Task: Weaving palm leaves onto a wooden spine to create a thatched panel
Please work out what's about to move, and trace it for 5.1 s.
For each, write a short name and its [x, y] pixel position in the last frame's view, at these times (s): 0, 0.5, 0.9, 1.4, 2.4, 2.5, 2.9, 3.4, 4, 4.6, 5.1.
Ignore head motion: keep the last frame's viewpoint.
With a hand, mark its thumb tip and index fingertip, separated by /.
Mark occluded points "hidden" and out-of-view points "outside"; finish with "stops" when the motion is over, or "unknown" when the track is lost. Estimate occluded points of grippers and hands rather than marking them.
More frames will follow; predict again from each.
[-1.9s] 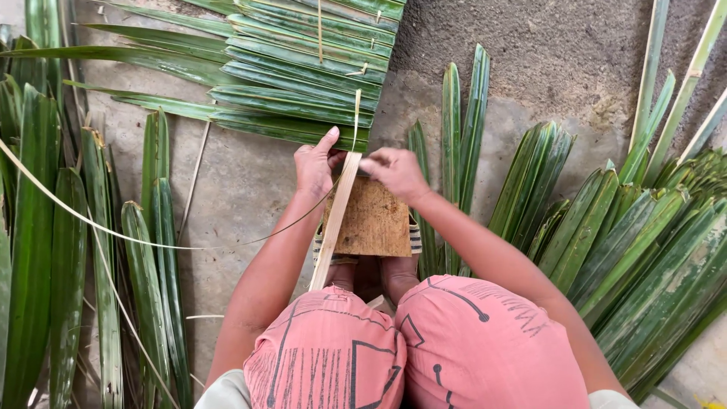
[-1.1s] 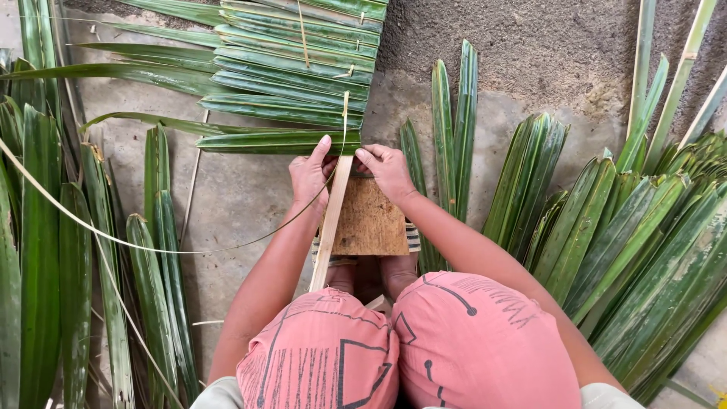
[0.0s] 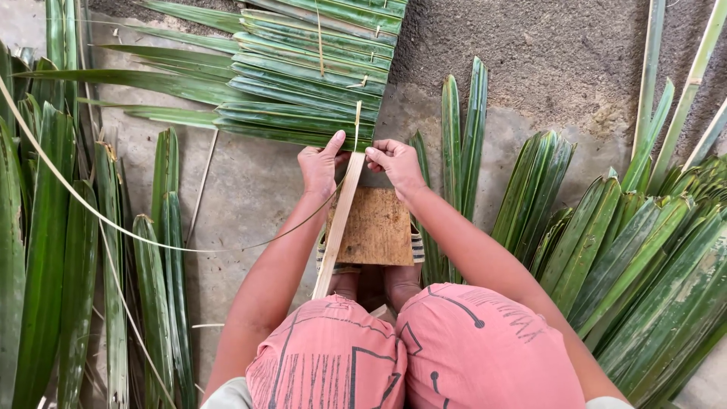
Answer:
long thin binding strip: [153, 243] [153, 243] [153, 243] [153, 243] [153, 243] [153, 243] [153, 243] [153, 243] [153, 243] [141, 249] [202, 193]
left hand: [342, 134]/[335, 138] [341, 129]/[335, 134] [341, 125]/[336, 135] [340, 119]/[334, 131] stops
right hand: [368, 148]/[370, 146] [361, 131]/[362, 130] [361, 122]/[361, 127] [362, 121]/[363, 129] [366, 120]/[363, 127] [363, 130]/[363, 130] [362, 133]/[371, 128] [354, 120]/[356, 123] [341, 77]/[334, 58] [324, 48]/[320, 45] [352, 123]/[352, 119]

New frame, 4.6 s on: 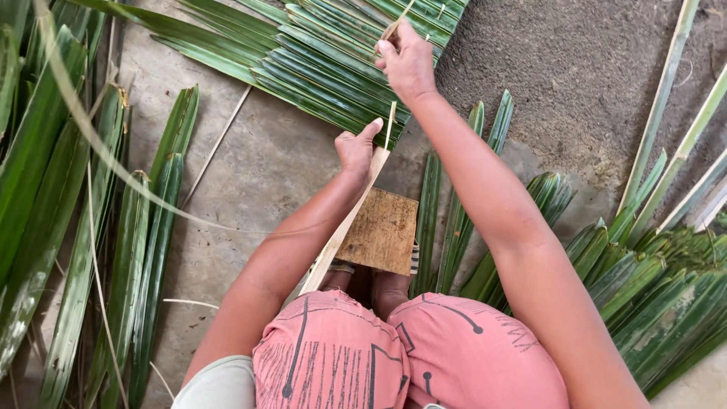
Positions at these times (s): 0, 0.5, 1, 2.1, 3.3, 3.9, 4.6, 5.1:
thatched palm panel on wooden spine: [366, 62] [354, 68] [352, 69] outside [372, 64] [367, 61] [359, 71] [359, 73]
folded green palm leaf: [325, 112] [319, 115] [317, 117] [339, 121] [333, 122] [331, 113] [325, 117] [325, 117]
long thin binding strip: [165, 204] [235, 161] [206, 310] [312, 62] [256, 344] [256, 326] [265, 326] [252, 335]
left hand: [374, 123]/[370, 130] [365, 123]/[356, 131] [367, 121]/[356, 132] [390, 127]/[374, 141] [383, 137]/[375, 146] [378, 119]/[368, 126] [374, 124]/[362, 135] [376, 125]/[366, 132]
right hand: [385, 49]/[382, 45] [393, 126]/[394, 123] [383, 125]/[386, 121] [389, 140]/[392, 140] [400, 156]/[399, 142] [391, 157]/[385, 153] [389, 136]/[393, 141] [387, 136]/[392, 143]

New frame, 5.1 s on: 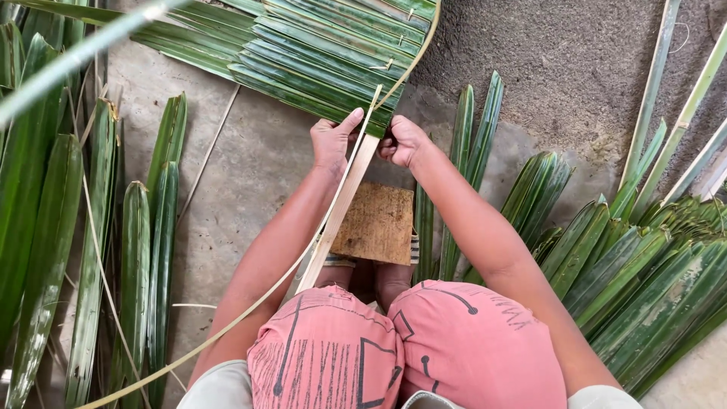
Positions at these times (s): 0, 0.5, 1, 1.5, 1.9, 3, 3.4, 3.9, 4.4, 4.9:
long thin binding strip: [233, 324] [237, 156] [207, 130] [173, 77] [184, 84] [237, 164] stops
left hand: [361, 108]/[353, 116] [360, 108]/[353, 114] [361, 110]/[352, 118] [359, 110]/[350, 118] [358, 110]/[349, 119] [351, 111]/[344, 123] [333, 118]/[336, 130] [329, 127]/[329, 134] [354, 163]/[343, 156] [361, 167]/[348, 163]
right hand: [374, 119]/[380, 126] [374, 116]/[377, 124] [376, 119]/[379, 126] [379, 128]/[380, 132] [381, 139]/[380, 142] [389, 161]/[400, 162] [397, 160]/[406, 165] [461, 181]/[463, 185] [479, 233]/[483, 228] [431, 233]/[442, 232]

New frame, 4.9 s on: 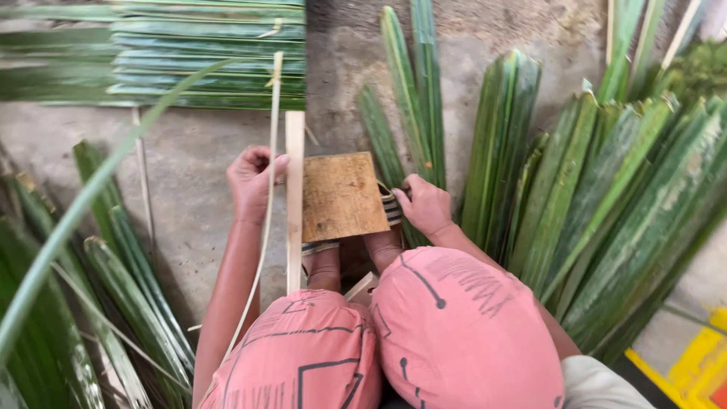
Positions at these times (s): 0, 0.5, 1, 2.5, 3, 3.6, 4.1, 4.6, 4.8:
long green palm leaf: [432, 125] [432, 125] [452, 131] [415, 151] [487, 191] [343, 188] [288, 145] [301, 149] [299, 157]
left hand: [288, 157]/[274, 158] [284, 158]/[272, 160] [283, 160]/[270, 161] [272, 164]/[264, 164] [277, 161]/[268, 159] [248, 194]/[251, 181] [208, 124]/[214, 130] [228, 120]/[232, 128] [233, 119]/[232, 124]
right hand: [395, 194]/[405, 189] [407, 176]/[422, 168] [420, 162]/[439, 153] [438, 145]/[446, 133] [502, 156]/[500, 140] [339, 162]/[338, 156] [307, 137]/[314, 125] [304, 133]/[307, 117] [305, 136]/[307, 117]

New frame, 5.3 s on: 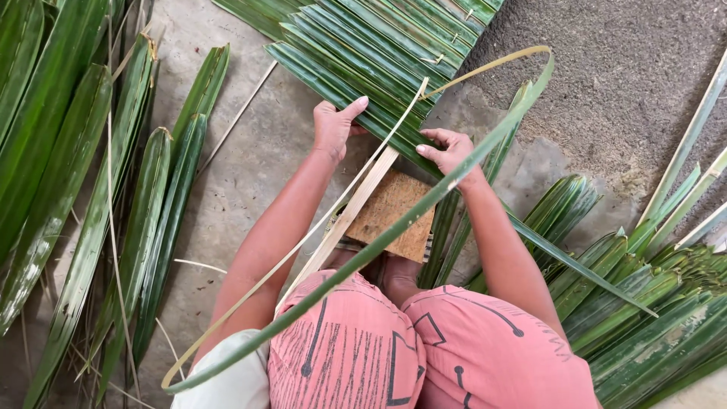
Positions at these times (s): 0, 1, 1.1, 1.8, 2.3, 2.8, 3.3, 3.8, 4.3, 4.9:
left hand: [364, 100]/[357, 102] [394, 132]/[382, 137] [398, 132]/[386, 136] [397, 133]/[389, 131] [389, 133]/[383, 130] [390, 130]/[380, 130] [402, 130]/[386, 138] [394, 130]/[384, 132] [394, 130]/[387, 133] [391, 125]/[400, 142]
right hand: [417, 149]/[419, 132] [406, 148]/[414, 137] [407, 148]/[415, 138] [412, 149]/[420, 136] [410, 146]/[416, 139] [407, 147]/[413, 139] [411, 148]/[420, 136] [416, 159]/[426, 147] [402, 135]/[409, 138] [426, 139]/[428, 139]

